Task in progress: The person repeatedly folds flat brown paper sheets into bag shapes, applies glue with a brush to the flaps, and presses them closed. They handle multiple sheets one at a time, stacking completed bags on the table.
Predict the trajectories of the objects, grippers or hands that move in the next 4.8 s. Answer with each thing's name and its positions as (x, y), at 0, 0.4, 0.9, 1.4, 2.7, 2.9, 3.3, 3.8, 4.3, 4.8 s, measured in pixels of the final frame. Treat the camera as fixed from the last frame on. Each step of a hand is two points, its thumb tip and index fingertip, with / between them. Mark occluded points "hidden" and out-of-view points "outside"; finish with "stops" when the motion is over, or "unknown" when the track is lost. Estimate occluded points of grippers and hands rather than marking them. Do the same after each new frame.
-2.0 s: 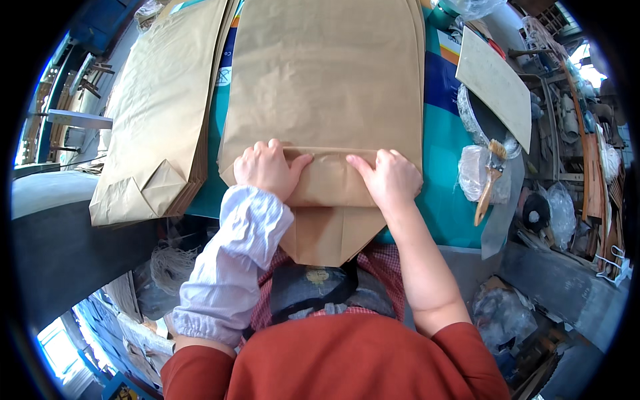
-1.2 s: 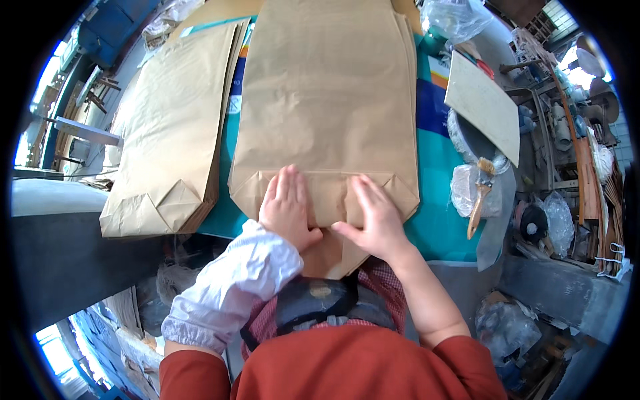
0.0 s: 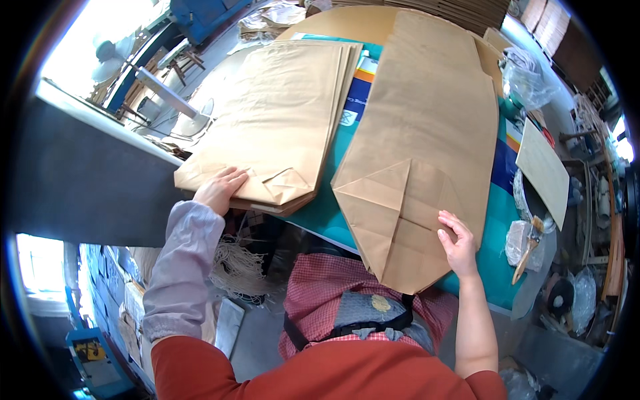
brown paper bag: (420, 150) (420, 150) (434, 164) (436, 160) (448, 159) (445, 158) (435, 159) (439, 162) (438, 158) (437, 157)
left hand: (228, 195)/(244, 174) (338, 211)/(336, 180) (347, 201)/(344, 182) (362, 196)/(366, 192) (405, 189)/(403, 168) (395, 186)/(402, 175) (401, 171)/(399, 167) (408, 173)/(407, 168) (389, 255)/(392, 250) (371, 219)/(387, 202)
right hand: (441, 231)/(441, 220) (469, 225)/(477, 215) (474, 239)/(487, 227) (470, 227)/(466, 218) (444, 223)/(445, 213) (413, 200)/(415, 194) (392, 218)/(396, 219) (427, 259)/(429, 255) (444, 241)/(437, 229) (466, 253)/(457, 239)

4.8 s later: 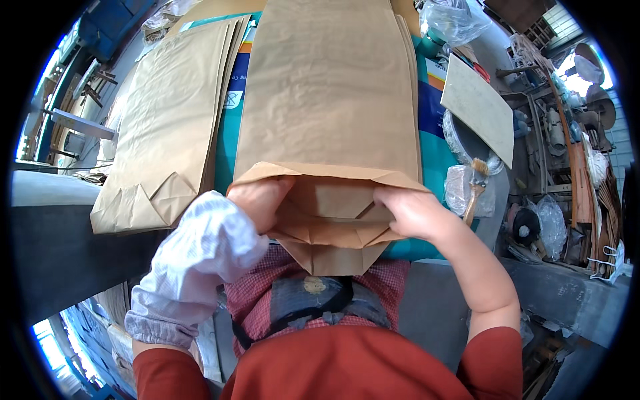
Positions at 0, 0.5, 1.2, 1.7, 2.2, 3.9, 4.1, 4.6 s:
brown paper bag: (330, 115) (331, 111) (341, 105) (345, 102) (329, 114) (330, 122) (330, 123) (331, 111)
wooden-handled glue brush: (475, 192) (475, 192) (489, 152) (501, 157) (335, 173) (343, 195) (365, 199) (402, 142)
left hand: (274, 203)/(288, 179) (292, 191)/(284, 187) (269, 235)/(273, 224) (295, 234)/(287, 172) (300, 236)/(296, 150) (297, 188)/(289, 184) (304, 180)/(290, 178) (318, 189)/(316, 187)
right hand: (395, 214)/(381, 200) (364, 195)/(370, 190) (483, 148)/(485, 152) (504, 159)/(501, 154) (320, 166)/(320, 174) (334, 191)/(335, 198) (356, 195)/(359, 198) (423, 150)/(406, 135)

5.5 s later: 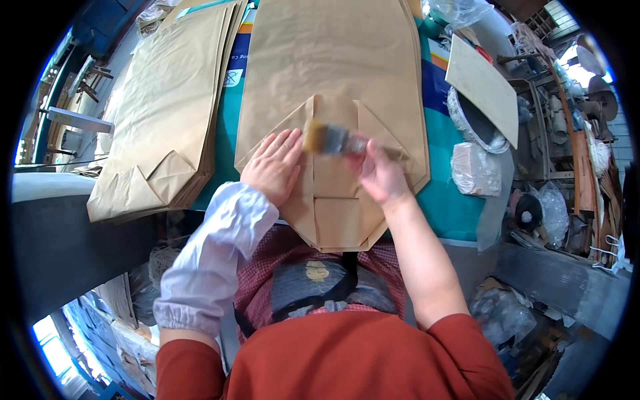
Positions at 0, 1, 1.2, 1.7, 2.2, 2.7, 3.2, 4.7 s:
brown paper bag: (333, 100) (340, 100) (337, 101) (338, 112) (336, 97) (333, 89) (334, 93) (335, 104)
wooden-handled glue brush: (352, 145) (321, 226) (335, 250) (375, 259) (398, 127) (325, 116) (488, 158) (482, 174)
left hand: (299, 172)/(302, 135) (301, 158)/(308, 140) (304, 161)/(310, 141) (302, 159)/(308, 139) (301, 167)/(311, 146) (301, 170)/(298, 153) (298, 167)/(298, 154) (280, 228)/(295, 214)
right hand: (374, 148)/(353, 142) (326, 235)/(316, 223) (337, 255)/(331, 247) (373, 259)/(373, 249) (392, 123)/(391, 124) (319, 115)/(320, 115) (477, 166)/(479, 147) (378, 229)/(375, 211)

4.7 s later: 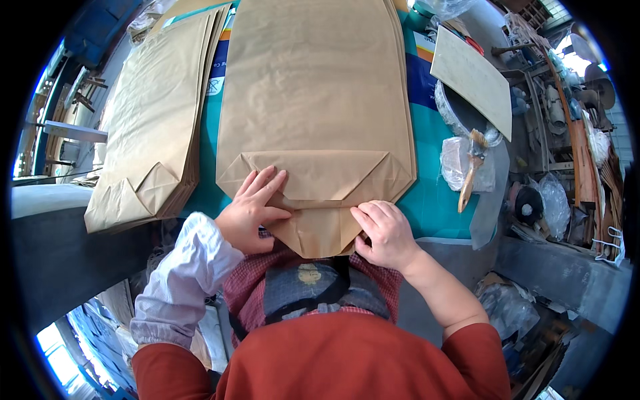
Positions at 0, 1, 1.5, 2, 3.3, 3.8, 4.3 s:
brown paper bag: (315, 105) (313, 93) (314, 86) (164, 86) (155, 119) stops
brown paper bag: hidden (325, 228) (325, 228) (325, 228) (313, 95) (314, 99) (319, 98)
left hand: (265, 234)/(279, 220) (292, 173)/(271, 160) (319, 203)/(308, 159) (156, 161)/(158, 139) (264, 162)/(266, 156) (307, 212)/(299, 160) (277, 161)/(268, 129)
right hand: (364, 230)/(359, 213) (343, 178)/(358, 164) (349, 191)/(372, 145) (349, 169)/(349, 153) (382, 162)/(381, 150) (318, 214)/(318, 161) (378, 155)/(373, 139)

